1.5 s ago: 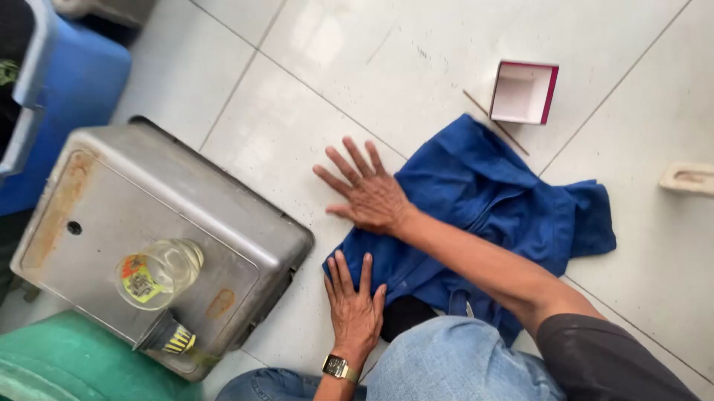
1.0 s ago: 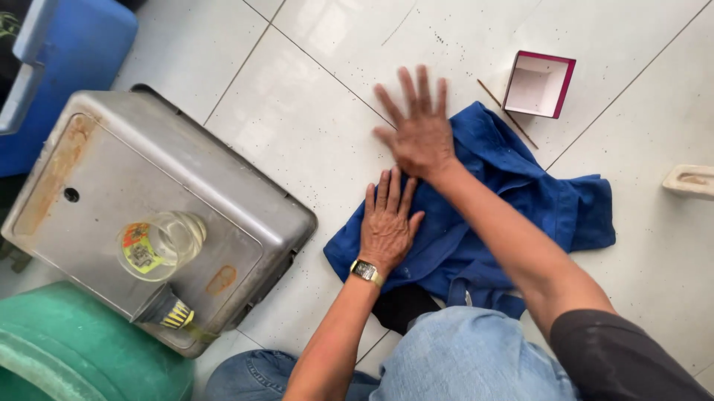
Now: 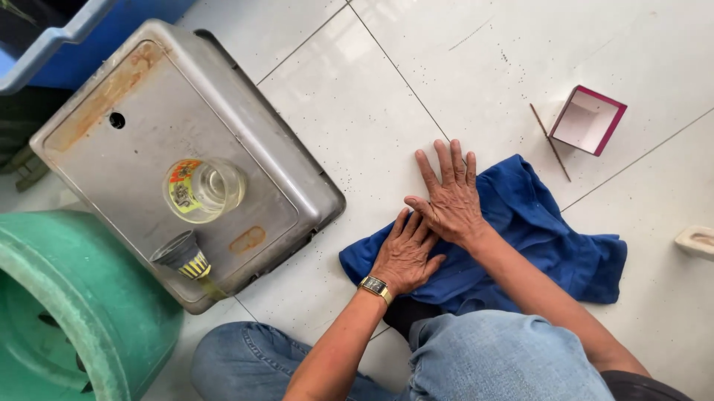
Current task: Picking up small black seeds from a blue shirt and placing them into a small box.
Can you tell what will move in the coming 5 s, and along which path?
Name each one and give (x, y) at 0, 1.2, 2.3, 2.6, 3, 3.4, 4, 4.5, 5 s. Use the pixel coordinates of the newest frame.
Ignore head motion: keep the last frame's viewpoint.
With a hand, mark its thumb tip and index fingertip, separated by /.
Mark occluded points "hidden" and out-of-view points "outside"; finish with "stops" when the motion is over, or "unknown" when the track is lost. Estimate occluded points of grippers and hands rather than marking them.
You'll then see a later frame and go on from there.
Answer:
thin wooden stick: (550, 143) (550, 143) (550, 143) (550, 143) (550, 143) (550, 143) (550, 143) (547, 141) (483, 184)
left hand: (445, 260)/(441, 220) (442, 256)/(442, 216) (431, 255)/(434, 217) (431, 254)/(436, 215) (429, 255)/(438, 217) (429, 253)/(437, 216) (427, 254)/(434, 216) (428, 252)/(436, 215) (479, 200)/(485, 196)
right hand: (408, 201)/(419, 154) (413, 203)/(428, 152) (584, 131)/(582, 128) (589, 123)/(586, 126) (504, 176)/(508, 168) (482, 166)/(519, 133) (589, 120)/(590, 126) (553, 161)/(554, 164) (486, 214)/(475, 219)

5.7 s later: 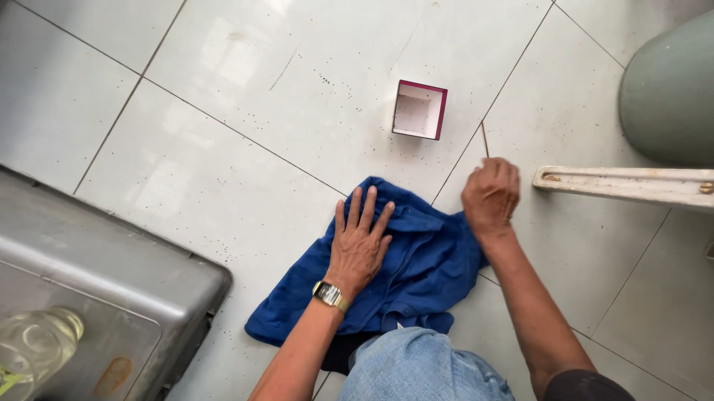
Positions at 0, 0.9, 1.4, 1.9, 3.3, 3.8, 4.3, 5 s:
blue shirt: (385, 262) (378, 273) (373, 281) (375, 272) stops
left hand: (390, 236)/(391, 203) (337, 276)/(327, 248) (342, 309)/(320, 275) (345, 308)/(324, 279) (344, 302)/(323, 269) (346, 301)/(326, 270) stops
right hand: (477, 173)/(487, 166) (439, 120)/(451, 113) (309, 225)/(298, 203) (247, 296)/(213, 261) (226, 291)/(194, 237) (243, 281)/(222, 209) (216, 291)/(180, 229) (238, 249)/(234, 184)

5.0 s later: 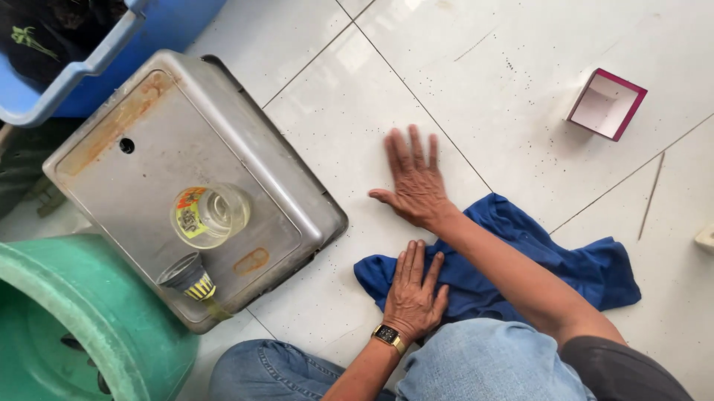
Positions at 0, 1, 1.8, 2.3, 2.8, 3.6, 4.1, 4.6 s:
blue shirt: (485, 270) (485, 270) (485, 270) (485, 270) (485, 270) (505, 277) stops
left hand: (445, 288)/(438, 252) (443, 288)/(433, 253) (440, 289)/(432, 252) (441, 289)/(432, 252) (438, 284)/(429, 249) (477, 270)/(489, 235) stops
right hand: (369, 197)/(389, 138) (364, 233)/(356, 185) (464, 192)/(480, 144) (454, 187)/(472, 141) (498, 183)/(533, 142) (544, 201)/(615, 187) (513, 166)/(579, 132) (512, 194)/(547, 132)

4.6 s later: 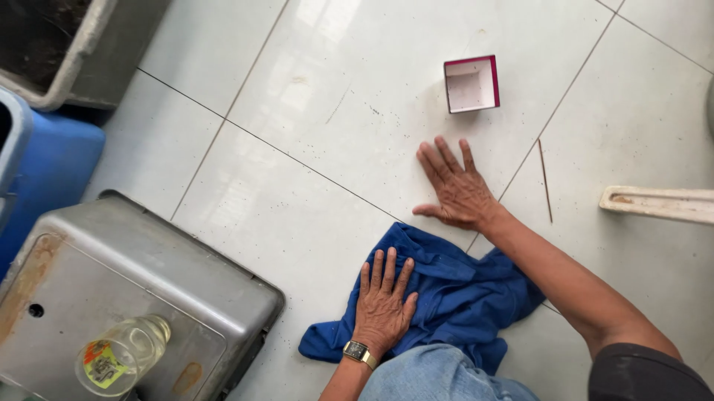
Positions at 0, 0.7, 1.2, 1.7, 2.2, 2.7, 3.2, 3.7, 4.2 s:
right hand: (414, 215)/(421, 151) (329, 164)/(355, 102) (318, 131)/(369, 90) (365, 169)/(422, 137) (429, 234)/(443, 183) (435, 218)/(423, 175) (420, 253)/(406, 204) (399, 202)/(425, 147) (478, 177)/(477, 151)

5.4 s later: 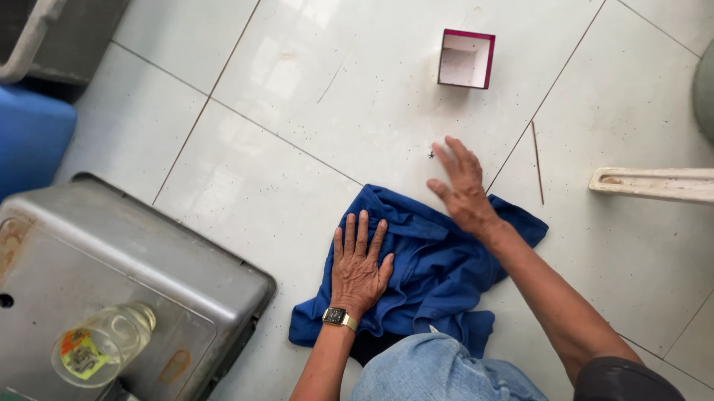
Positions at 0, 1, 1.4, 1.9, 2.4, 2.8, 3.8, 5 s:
right hand: (427, 185)/(435, 144) (476, 58)/(463, 67) (451, 137)/(462, 109) (408, 208)/(431, 155) (491, 131)/(482, 104) (475, 54)/(471, 62) (457, 132)/(491, 85) (399, 187)/(431, 133)

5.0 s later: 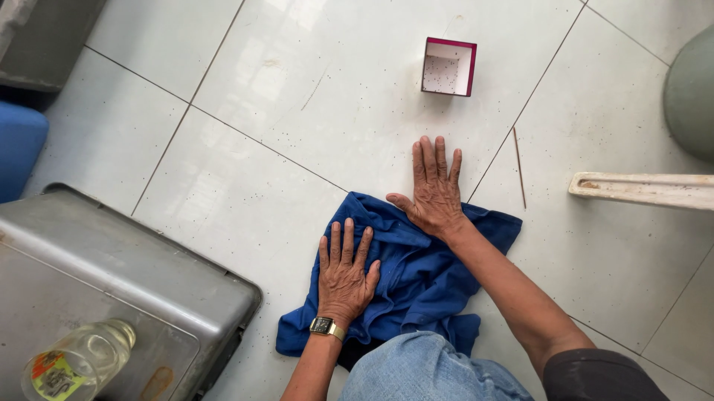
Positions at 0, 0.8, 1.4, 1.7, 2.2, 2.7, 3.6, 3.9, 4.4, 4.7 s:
right hand: (390, 199)/(420, 145) (483, 102)/(468, 97) (428, 124)/(423, 118) (351, 141)/(377, 91) (377, 174)/(426, 133) (410, 188)/(449, 144) (381, 207)/(417, 148) (433, 177)/(438, 150) (453, 64)/(458, 72) (452, 65)/(455, 74)

